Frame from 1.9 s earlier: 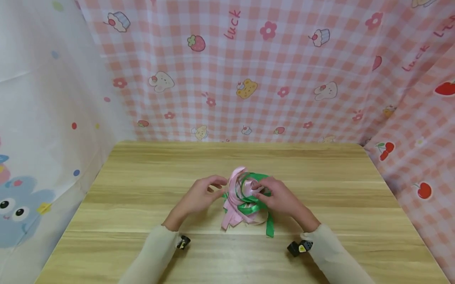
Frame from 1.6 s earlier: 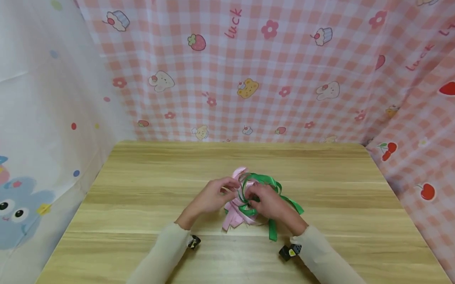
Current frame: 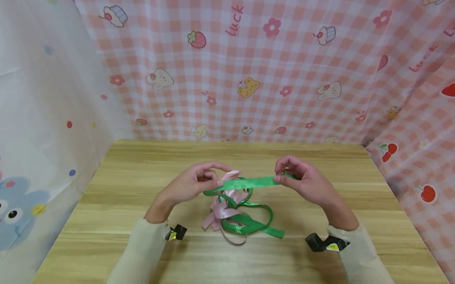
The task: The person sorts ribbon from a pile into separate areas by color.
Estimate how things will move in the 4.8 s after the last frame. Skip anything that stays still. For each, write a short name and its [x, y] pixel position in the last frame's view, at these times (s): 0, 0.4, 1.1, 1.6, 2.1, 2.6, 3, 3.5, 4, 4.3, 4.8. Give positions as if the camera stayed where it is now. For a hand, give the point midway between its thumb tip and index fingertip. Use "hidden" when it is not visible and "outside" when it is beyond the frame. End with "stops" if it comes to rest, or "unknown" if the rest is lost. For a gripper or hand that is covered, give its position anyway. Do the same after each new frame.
green satin ribbon: [247, 183] [250, 169] [248, 177] [244, 171] [240, 160] stops
left hand: [225, 175] [213, 159] [178, 167] [162, 161] [159, 157] [160, 156] [164, 156] [164, 156] [160, 156] [167, 158] [211, 170]
right hand: [273, 174] [310, 161] [319, 174] [321, 170] [318, 158] [313, 156] [311, 157] [312, 157] [313, 157] [307, 159] [255, 174]

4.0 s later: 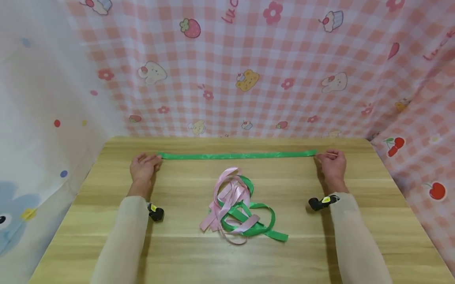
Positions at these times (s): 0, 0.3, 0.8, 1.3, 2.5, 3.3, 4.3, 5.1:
green satin ribbon: [239, 213] [239, 213] [239, 213] [239, 212] [241, 176] [235, 173] [235, 176] [237, 163]
left hand: [156, 154] [163, 156] [209, 169] [220, 176] [211, 171] [170, 166] [158, 169] [156, 160]
right hand: [316, 153] [309, 156] [255, 172] [244, 178] [276, 167] [299, 168] [309, 170] [316, 155]

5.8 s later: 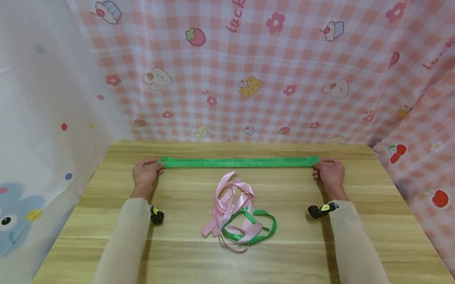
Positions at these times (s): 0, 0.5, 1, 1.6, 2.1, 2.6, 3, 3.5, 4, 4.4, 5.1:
green satin ribbon: [259, 238] [259, 238] [259, 238] [259, 238] [259, 238] [259, 238] [246, 211] [245, 210] [247, 214] [247, 208] [240, 180]
left hand: [163, 161] [165, 160] [164, 159] [160, 159] [171, 169] [227, 201] [239, 204] [245, 206] [241, 202] [237, 201] [195, 173]
right hand: [312, 161] [312, 161] [311, 162] [313, 162] [297, 169] [248, 210] [247, 211] [252, 207] [252, 203] [270, 188] [334, 168]

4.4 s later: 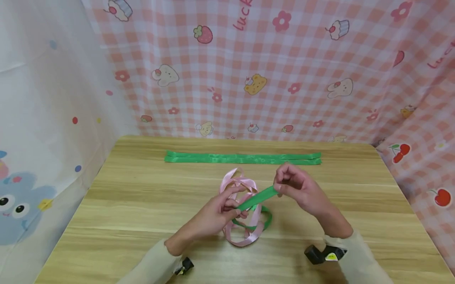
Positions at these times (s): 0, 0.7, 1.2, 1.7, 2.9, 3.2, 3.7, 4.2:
green satin ribbon: [250, 203] [244, 175] [244, 177] [244, 185] [241, 164] stops
left hand: [241, 196] [200, 167] [176, 173] [164, 178] [166, 159] stops
right hand: [274, 183] [337, 164] [337, 166] [327, 176] [314, 161] stops

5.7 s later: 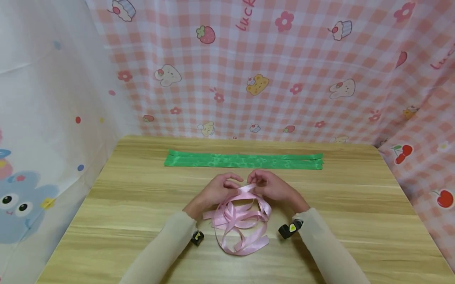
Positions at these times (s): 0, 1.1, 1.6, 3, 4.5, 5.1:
pink satin ribbon: [246, 189] [257, 181] [251, 178] [244, 178] [243, 181] [241, 181]
left hand: [239, 184] [232, 175] [199, 174] [155, 172] [158, 170] [158, 166]
right hand: [248, 184] [286, 174] [318, 170] [332, 173] [328, 175] [325, 171]

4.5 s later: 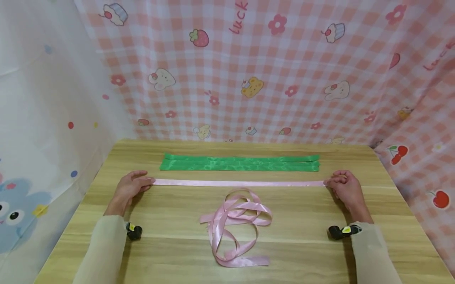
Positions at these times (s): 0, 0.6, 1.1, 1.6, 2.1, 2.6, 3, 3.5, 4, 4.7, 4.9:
pink satin ribbon: [249, 206] [249, 206] [249, 206] [246, 206] [243, 196] [251, 196] [247, 189] [242, 185] [239, 188] stops
left hand: [154, 174] [154, 170] [206, 183] [227, 193] [231, 191] [236, 193] [222, 177] [188, 178] [159, 178] [151, 181] [149, 179]
right hand: [324, 176] [321, 173] [263, 185] [250, 190] [254, 187] [264, 190] [274, 186] [300, 178] [316, 183] [322, 183] [322, 181]

